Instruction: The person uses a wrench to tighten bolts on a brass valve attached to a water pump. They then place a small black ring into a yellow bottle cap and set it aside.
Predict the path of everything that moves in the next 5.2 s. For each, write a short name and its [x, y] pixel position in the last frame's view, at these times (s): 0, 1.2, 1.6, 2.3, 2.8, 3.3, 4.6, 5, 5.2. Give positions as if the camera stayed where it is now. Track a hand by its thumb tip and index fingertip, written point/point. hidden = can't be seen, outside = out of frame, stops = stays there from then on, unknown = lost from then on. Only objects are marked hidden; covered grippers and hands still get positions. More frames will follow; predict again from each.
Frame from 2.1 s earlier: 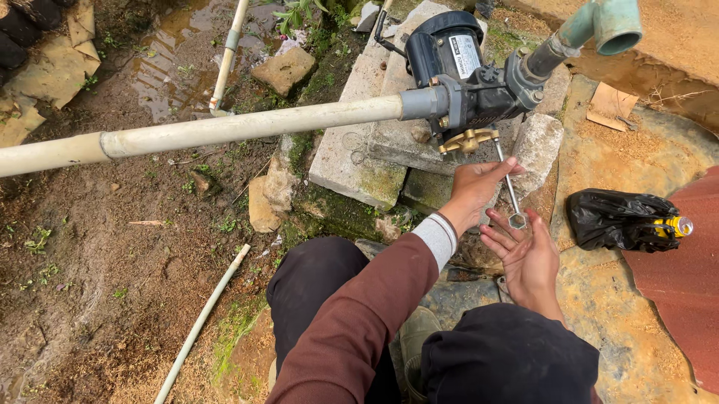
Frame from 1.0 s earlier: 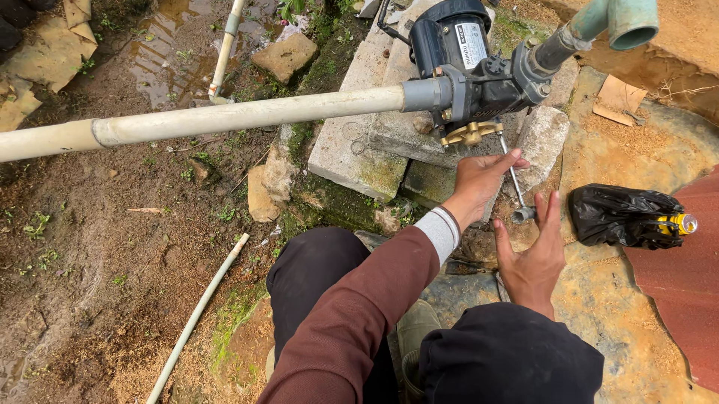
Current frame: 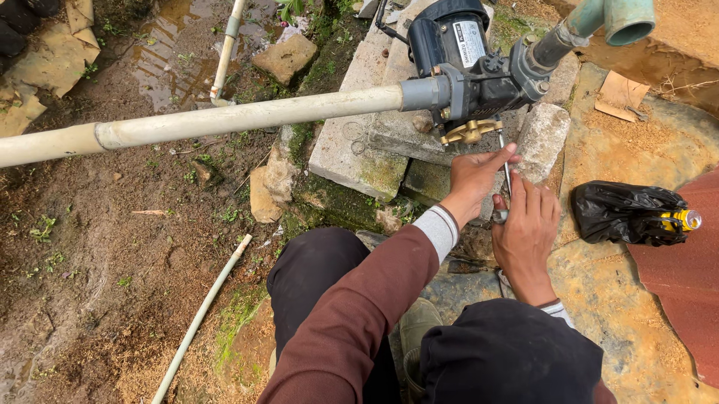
silver T-shaped socket wrench with screwdriver shaft: [508, 185] [511, 180] [509, 182] [512, 230] [511, 260] [498, 263] [488, 255] [452, 200] [431, 176]
small silver bolt: hidden hidden hidden hidden hidden hidden [564, 363] [538, 247] [506, 170]
left hand: [513, 147]/[516, 159] [574, 65]/[561, 50] [578, 55]/[556, 50] [516, 203]/[501, 198] [515, 255]/[510, 235] [504, 273]/[508, 248] [496, 263]/[504, 241] [466, 196]/[467, 165] [443, 170]/[438, 122]
right hand: [501, 200]/[518, 172] [516, 178]/[509, 171] [520, 181]/[495, 173] [491, 236]/[524, 207] [490, 274]/[547, 239] [555, 374]/[554, 370] [563, 364]/[565, 357] [539, 260]/[542, 253] [505, 187]/[511, 175]

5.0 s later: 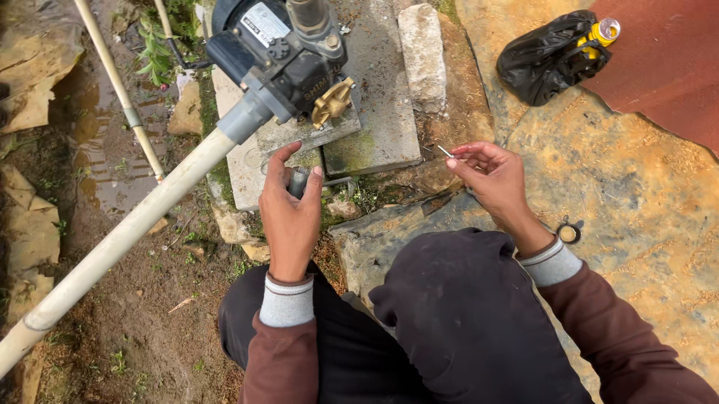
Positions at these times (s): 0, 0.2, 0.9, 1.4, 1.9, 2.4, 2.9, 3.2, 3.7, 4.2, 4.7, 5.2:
silver T-shaped socket wrench with screwdriver shaft: [307, 183] [266, 180] [251, 185] [250, 185] [252, 184] [255, 185] [259, 183] [257, 182] [254, 185] [247, 182] stops
small silver bolt: [446, 153] [351, 114] [329, 104] stops
left hand: [316, 171]/[297, 144] [274, 167]/[231, 135] [260, 171]/[203, 133] [262, 172]/[198, 132] [264, 172]/[198, 132] [268, 174]/[205, 133] [268, 171]/[205, 133] [267, 172]/[206, 134] [263, 172]/[203, 133] [256, 170]/[202, 136] stops
right hand: [452, 165]/[454, 154] [361, 129]/[359, 115] [337, 114]/[337, 103] [327, 108]/[331, 105] [331, 102]/[328, 109] [329, 103]/[329, 113] [333, 99]/[331, 110] [330, 96]/[329, 112] [331, 96]/[325, 116] [330, 104]/[335, 109] [325, 99]/[322, 119] [325, 109]/[336, 111]

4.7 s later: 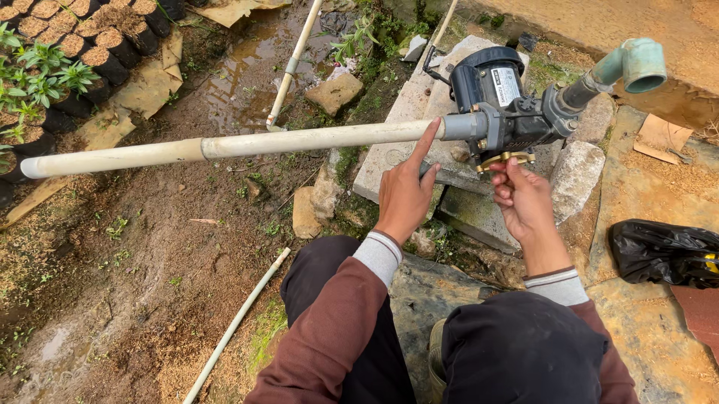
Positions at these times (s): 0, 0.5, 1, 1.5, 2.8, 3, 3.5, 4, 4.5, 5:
silver T-shaped socket wrench with screwdriver shaft: [426, 171] [424, 169] [425, 170] [425, 169] [426, 169] [426, 172] [428, 172] [438, 183] [502, 213] [529, 217]
left hand: [438, 168]/[434, 118] [436, 167]/[434, 118] [437, 167]/[434, 119] [438, 166]/[435, 116] [440, 169]/[433, 118] [440, 169]/[433, 118] [439, 169]/[434, 116] [455, 179]/[432, 124] [522, 233]/[518, 206] [505, 189]/[507, 190]
right hand: [508, 160]/[491, 171] [501, 166]/[502, 173] [505, 162]/[505, 170] [506, 160]/[498, 169] [510, 158]/[498, 171] [514, 157]/[503, 169] [511, 159]/[512, 167] [512, 170]/[499, 176] [510, 238]/[525, 217] [536, 243]/[554, 232]

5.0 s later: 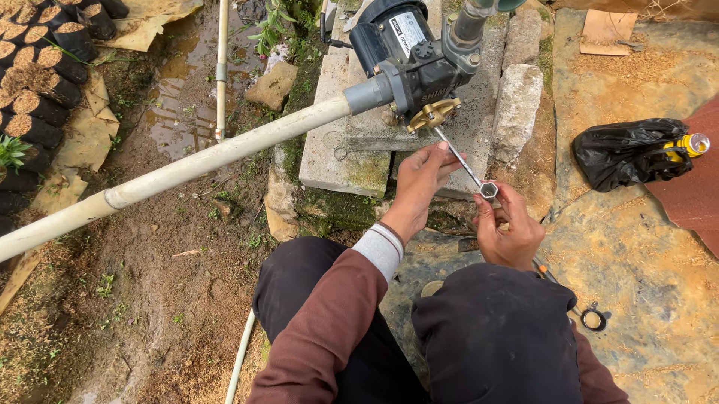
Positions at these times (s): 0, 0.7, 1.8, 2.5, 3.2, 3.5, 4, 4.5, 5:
left hand: [441, 148]/[446, 146] [447, 135]/[450, 121] [452, 135]/[461, 138] stops
right hand: [479, 196]/[493, 181] [475, 196]/[484, 177] [484, 194]/[486, 169] [504, 178]/[486, 169] [475, 197]/[484, 171] [466, 210]/[473, 179] [480, 203]/[495, 195] [483, 189]/[468, 187] [453, 207]/[470, 172]

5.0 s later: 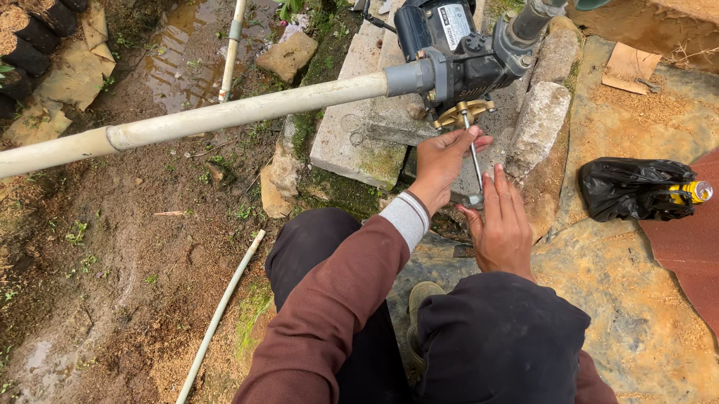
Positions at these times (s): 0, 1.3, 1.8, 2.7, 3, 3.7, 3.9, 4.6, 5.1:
silver T-shaped socket wrench with screwdriver shaft: [476, 168] [472, 162] [472, 148] [468, 158] [465, 151] [459, 154] [460, 151] [462, 155] [497, 171]
small silver bolt: [464, 112] [456, 113] [456, 110] [452, 106] [456, 108] [449, 111] [448, 110] [457, 109] [461, 116]
left hand: [477, 130]/[483, 134] [468, 127]/[474, 130] [410, 100]/[385, 101] [384, 65]/[387, 73] [385, 62]/[389, 68] [383, 69]/[390, 70] [383, 68]/[392, 70] [382, 58]/[391, 61] [401, 57]/[402, 61]
right hand: [466, 205]/[490, 172] [460, 198]/[476, 159] [475, 181]/[479, 145] [456, 181]/[466, 135] [456, 180]/[462, 141] [462, 167]/[461, 144] [459, 167]/[460, 146] [461, 171]/[469, 145] [490, 175]/[506, 152]

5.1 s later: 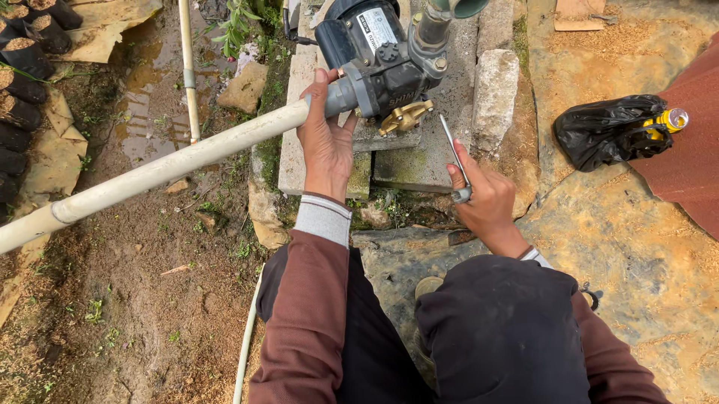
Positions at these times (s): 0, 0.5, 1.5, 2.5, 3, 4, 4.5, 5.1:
silver T-shaped socket wrench with screwdriver shaft: [456, 160] [447, 156] [449, 158] [449, 159] [481, 204] [505, 305] stops
small black ring-shaped cap: [589, 297] [589, 297] [589, 297] [589, 297] [589, 297] [589, 297] [597, 291] [657, 334]
yellow bottle wrapped in a black plastic bag: [616, 131] [616, 131] [616, 131] [616, 131] [616, 131] [616, 131] [616, 131] [624, 151]
left hand: [321, 80]/[330, 79] [328, 83]/[327, 75] [329, 87]/[333, 84] [326, 92]/[338, 84] [321, 92]/[320, 84] [375, 157]/[375, 153] [497, 155]/[496, 149] [606, 168]/[644, 125]
right hand: [451, 165]/[459, 139] [444, 166]/[449, 140] [446, 162]/[450, 141] [461, 155]/[453, 177] [488, 203]/[478, 208] [552, 322]/[553, 296] [582, 304]/[601, 288] [628, 348]/[659, 336]

